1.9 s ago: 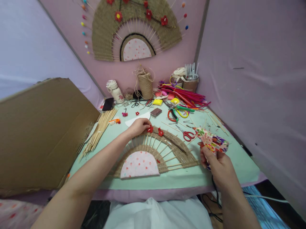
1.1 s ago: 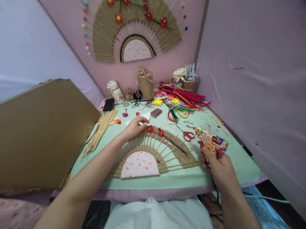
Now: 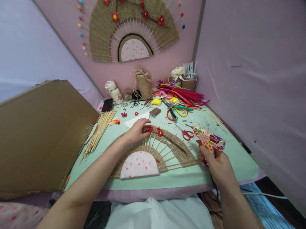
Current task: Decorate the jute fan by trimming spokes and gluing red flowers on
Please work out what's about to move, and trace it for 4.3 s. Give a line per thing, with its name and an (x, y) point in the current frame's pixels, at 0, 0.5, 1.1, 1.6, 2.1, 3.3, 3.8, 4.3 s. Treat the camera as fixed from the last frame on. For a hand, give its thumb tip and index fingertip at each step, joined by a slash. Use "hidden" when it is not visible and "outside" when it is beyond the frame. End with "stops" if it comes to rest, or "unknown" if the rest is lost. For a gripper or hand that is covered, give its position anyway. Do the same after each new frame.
left hand: (149, 133)/(151, 124) (149, 133)/(154, 125) (150, 131)/(153, 125) (150, 131)/(152, 122) (149, 151)/(154, 149) (112, 119)/(114, 119) unknown

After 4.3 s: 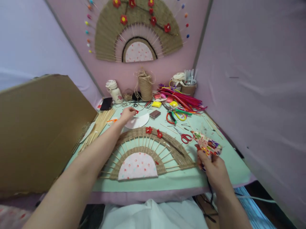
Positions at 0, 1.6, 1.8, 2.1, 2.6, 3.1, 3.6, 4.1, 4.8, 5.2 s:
floral-patterned glue gun: (207, 144) (207, 146) (207, 147) (206, 147) (200, 153) (193, 154) (192, 154) (192, 155) (195, 156) (196, 157)
magenta flower: hidden hidden (122, 113) (133, 121) (169, 142) stops
right hand: (198, 151)/(201, 165) (198, 152)/(201, 167) (198, 152)/(201, 167) (197, 152)/(201, 166) (196, 160)/(195, 167) (190, 161)/(186, 170) (189, 161)/(188, 172) (188, 162)/(185, 169) (190, 162)/(192, 176) (190, 162)/(185, 166)

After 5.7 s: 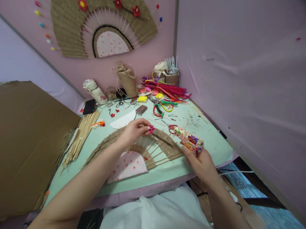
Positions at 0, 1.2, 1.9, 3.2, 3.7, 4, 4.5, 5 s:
floral-patterned glue gun: (189, 140) (190, 139) (189, 139) (189, 139) (189, 139) (193, 141) (200, 126) (188, 131)
magenta flower: (152, 129) (156, 134) stops
left hand: (153, 127)/(150, 127) (153, 131)/(157, 132) (153, 134)/(156, 133) (156, 141)/(160, 137) (155, 142)/(158, 137) (151, 150)/(154, 146) (141, 176)/(147, 172) (133, 173)/(138, 169)
right hand: (183, 146)/(181, 145) (185, 145)/(181, 137) (184, 145)/(181, 137) (183, 145)/(181, 137) (183, 146)/(181, 138) (185, 146)/(183, 139) (195, 133)/(196, 131) (183, 137)/(186, 138)

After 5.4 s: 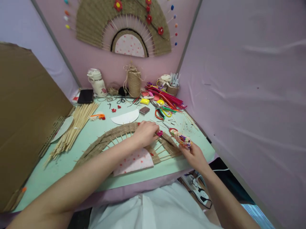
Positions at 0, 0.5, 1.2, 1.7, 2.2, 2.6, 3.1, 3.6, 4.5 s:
floral-patterned glue gun: (182, 140) (176, 143) (173, 138) (172, 136) (170, 136) (170, 137) (170, 137) (171, 137) (177, 138)
right hand: (180, 145)/(177, 141) (176, 147)/(176, 150) (174, 142)/(175, 146) (173, 141)/(173, 145) (171, 141)/(176, 148) (171, 141)/(178, 151) (171, 142)/(178, 151) (172, 143)/(177, 151) (176, 143)/(178, 148)

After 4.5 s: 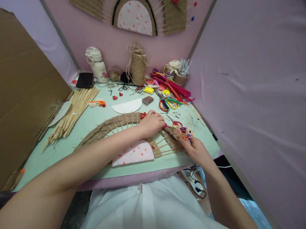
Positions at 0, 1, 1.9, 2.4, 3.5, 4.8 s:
floral-patterned glue gun: (182, 133) (194, 131) (213, 127) (193, 125) (196, 130) (196, 130)
left hand: (163, 126)/(161, 127) (163, 125)/(170, 123) (163, 121)/(171, 113) (109, 149)/(111, 140) (137, 169)/(142, 165) (130, 168)/(139, 162)
right hand: (180, 138)/(180, 143) (192, 135)/(192, 142) (208, 131)/(205, 130) (193, 129)/(197, 128) (162, 126)/(162, 119) (177, 130)/(175, 128)

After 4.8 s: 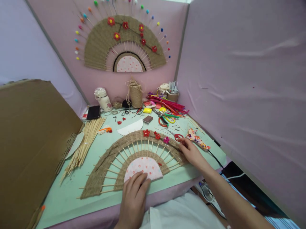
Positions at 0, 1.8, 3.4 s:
floral-patterned glue gun: (197, 139) hidden (188, 140)
small red flower: (124, 119) (124, 119) (99, 116)
left hand: (142, 189)/(150, 180) (144, 188)/(151, 181) (97, 118)/(98, 117)

